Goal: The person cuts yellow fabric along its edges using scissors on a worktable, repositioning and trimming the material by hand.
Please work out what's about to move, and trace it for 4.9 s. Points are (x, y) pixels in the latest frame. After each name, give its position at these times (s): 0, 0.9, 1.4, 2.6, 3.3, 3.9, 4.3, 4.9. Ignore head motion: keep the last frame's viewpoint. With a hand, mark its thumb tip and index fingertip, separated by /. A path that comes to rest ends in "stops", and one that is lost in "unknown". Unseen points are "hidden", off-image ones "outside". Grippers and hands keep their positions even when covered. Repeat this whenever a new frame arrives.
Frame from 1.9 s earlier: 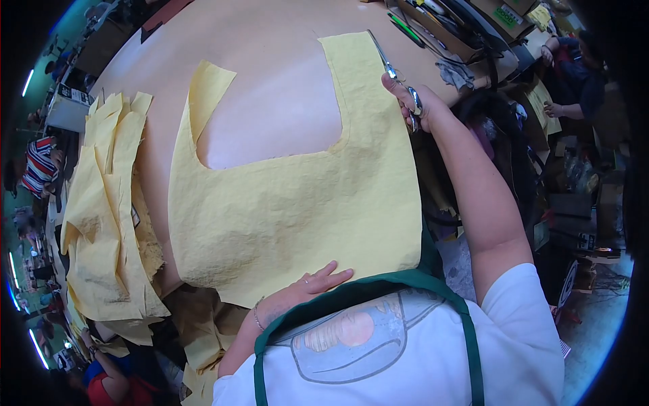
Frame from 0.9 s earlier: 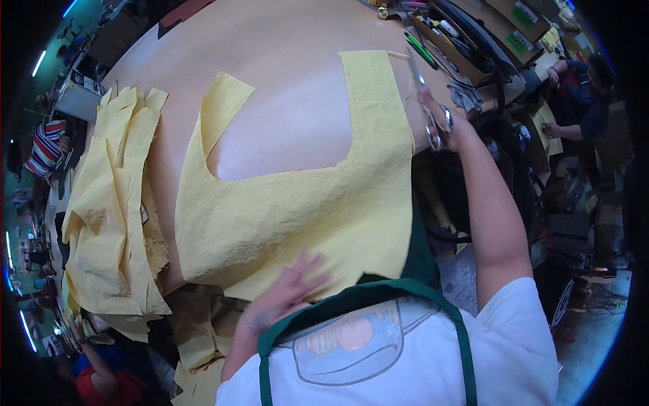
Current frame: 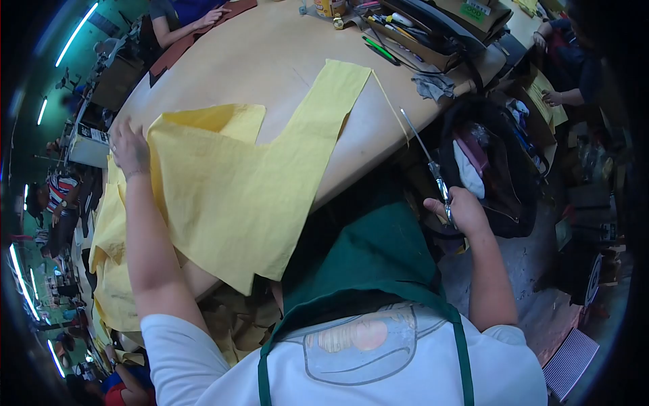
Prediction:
large metal scissors: (434, 170) (429, 180) (394, 223) (409, 235) (393, 199) (398, 207) (384, 179) (378, 167)
yellow U-shaped fabric panel: (223, 193) (209, 170) (202, 155) (211, 164) stops
left hand: (141, 127)/(133, 124) (163, 179)/(161, 171) (322, 165)/(309, 129) (332, 176)/(333, 156) unknown
right hand: (423, 204)/(451, 211) (422, 219)/(450, 218) (407, 257)/(415, 260) (410, 279)/(424, 272) (395, 233)/(405, 243) (396, 236)/(412, 247) (389, 207)/(404, 226) (379, 191)/(398, 211)

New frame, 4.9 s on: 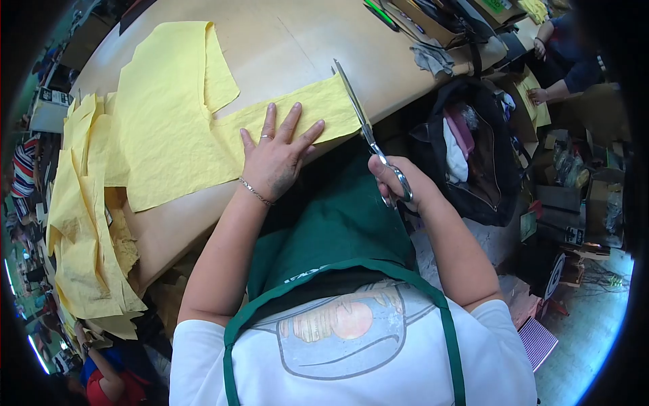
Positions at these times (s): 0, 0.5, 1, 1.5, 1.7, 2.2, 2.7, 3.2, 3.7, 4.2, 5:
large metal scissors: (368, 134) (373, 142) (395, 188) (360, 178) (347, 176) (351, 223) (330, 209) (336, 212) (322, 203) (322, 204) (334, 209)
yellow U-shaped fabric panel: (166, 119) (163, 121) (221, 34) (195, 38) (193, 48) (195, 59) (197, 66) (199, 68) (200, 76) (200, 82) (202, 87)
right hand: (368, 162)/(383, 185) (367, 170)/(382, 192) (383, 231)/(406, 220) (355, 233)/(384, 212) (345, 229)/(374, 209) (366, 262)/(379, 257) (341, 252)/(361, 247) (345, 252)/(368, 247) (338, 246)/(358, 241) (337, 247)/(361, 242) (345, 253)/(370, 249)

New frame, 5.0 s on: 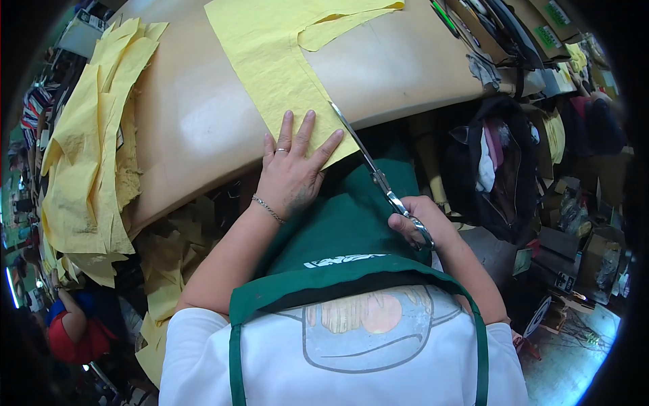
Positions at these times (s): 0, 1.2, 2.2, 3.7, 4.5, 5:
large metal scissors: (379, 178) (376, 171) (376, 160) (380, 159) (382, 150) (402, 160)
yellow U-shaped fabric panel: (276, 22) (274, 23) (279, 31) (290, 40) (310, 37) (337, 38)
left hand: (316, 168)/(340, 134) (326, 183)/(353, 151) (335, 202)/(370, 170) (352, 232)/(385, 189) (369, 243)/(403, 196) (382, 242)/(413, 184)
right hand: (385, 223)/(403, 229) (382, 208)/(397, 220) (384, 199)/(394, 210) (382, 190)/(391, 204) (386, 191)/(390, 200) (400, 202)/(410, 212)

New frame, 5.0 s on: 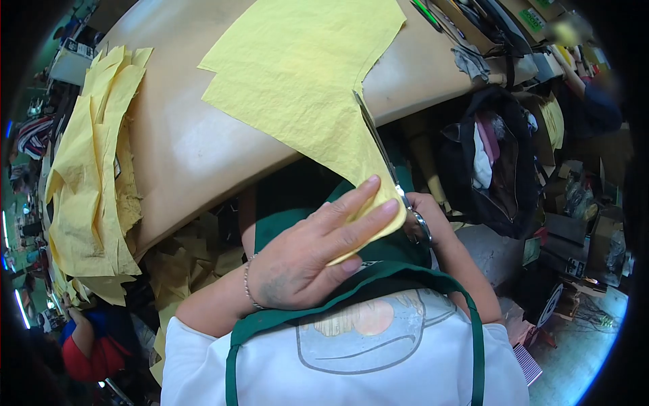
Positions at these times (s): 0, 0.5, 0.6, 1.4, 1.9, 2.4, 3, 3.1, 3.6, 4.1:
large metal scissors: (389, 167) (395, 173) (395, 173) (338, 172) (347, 169) (344, 158) (347, 156) (347, 157) (368, 167) (384, 168)
yellow U-shaped fabric panel: (294, 61) (307, 55) (306, 52) (215, 83) (217, 85) (225, 89) (227, 92) (227, 91) (245, 91) (262, 85)
left hand: (357, 261)/(386, 200) (227, 52)/(214, 36) (224, 55)/(213, 37) (310, 173)/(287, 134) (298, 161)/(292, 151) (303, 173)/(299, 157) (305, 173)/(302, 159) (305, 173)/(303, 157) (321, 161)/(323, 130) (335, 145)/(331, 140)
right hand: (389, 211)/(403, 218) (392, 212)/(407, 223) (391, 212)/(407, 224) (345, 211)/(372, 219) (371, 197)/(385, 213) (373, 188)/(385, 199) (373, 189)/(389, 194) (373, 190)/(389, 195) (382, 206)/(398, 208) (392, 209)/(406, 214)

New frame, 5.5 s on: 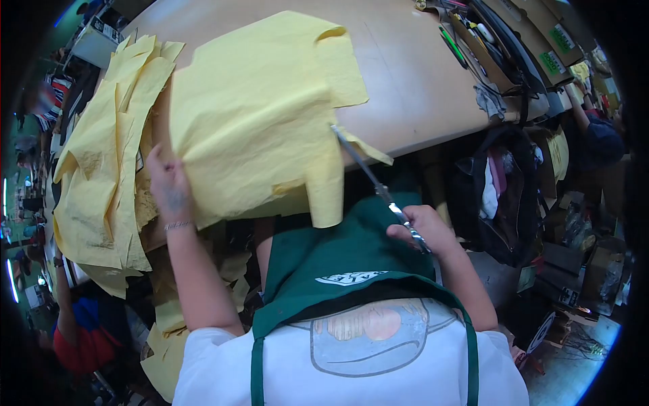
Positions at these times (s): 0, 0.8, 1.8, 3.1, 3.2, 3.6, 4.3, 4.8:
large metal scissors: (382, 191) (355, 193) (367, 193) (375, 180) (377, 181) (385, 185) (391, 191) (392, 190)
yellow U-shaped fabric panel: (253, 117) (244, 126) (241, 105) (274, 112) (276, 111) (281, 109) stops
left hand: (179, 163)/(163, 148) (286, 31)/(288, 21) (323, 179)/(301, 157) (356, 178)/(355, 153) (357, 176)/(356, 155) (356, 173)/(359, 157) (360, 175)/(362, 154) (368, 181)/(365, 154)
right hand: (384, 234)/(405, 232) (364, 233)/(391, 230) (372, 230)/(393, 238) (395, 214)/(390, 228) (395, 216)/(391, 229) (392, 224)/(399, 233) (399, 231)/(404, 238) (399, 229)/(407, 237)

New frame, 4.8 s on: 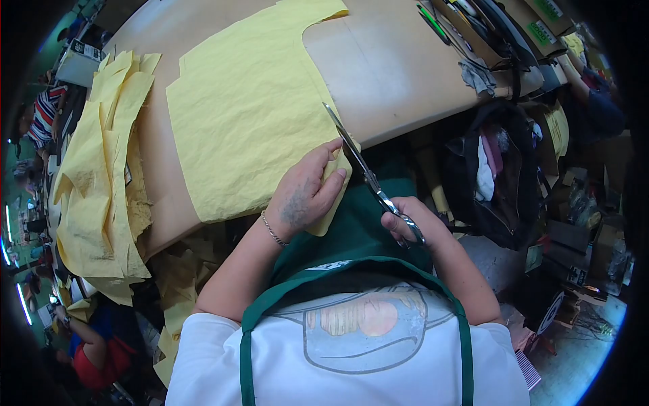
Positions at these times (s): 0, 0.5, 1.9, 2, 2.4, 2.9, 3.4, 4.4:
large metal scissors: (371, 180) (373, 184) (362, 164) (364, 165) (367, 171) (358, 153) (362, 161) (360, 154)
yellow U-shaped fabric panel: (248, 112) (248, 115) (255, 113) (256, 113) (255, 114) (259, 121) (259, 123) (260, 129)
left hand: (342, 172)/(338, 144) (349, 177)/(345, 144) (347, 187)/(345, 167) (347, 187)/(344, 172) (347, 186)/(341, 174) (346, 209)/(346, 187) (342, 212)/(348, 182) (340, 237)/(334, 225)
right hand: (379, 221)/(393, 227) (378, 225)/(393, 230) (371, 203)/(382, 215) (371, 206)/(382, 216) (365, 209)/(384, 220) (367, 188)/(373, 204) (365, 198)/(378, 213) (362, 185)/(375, 204)

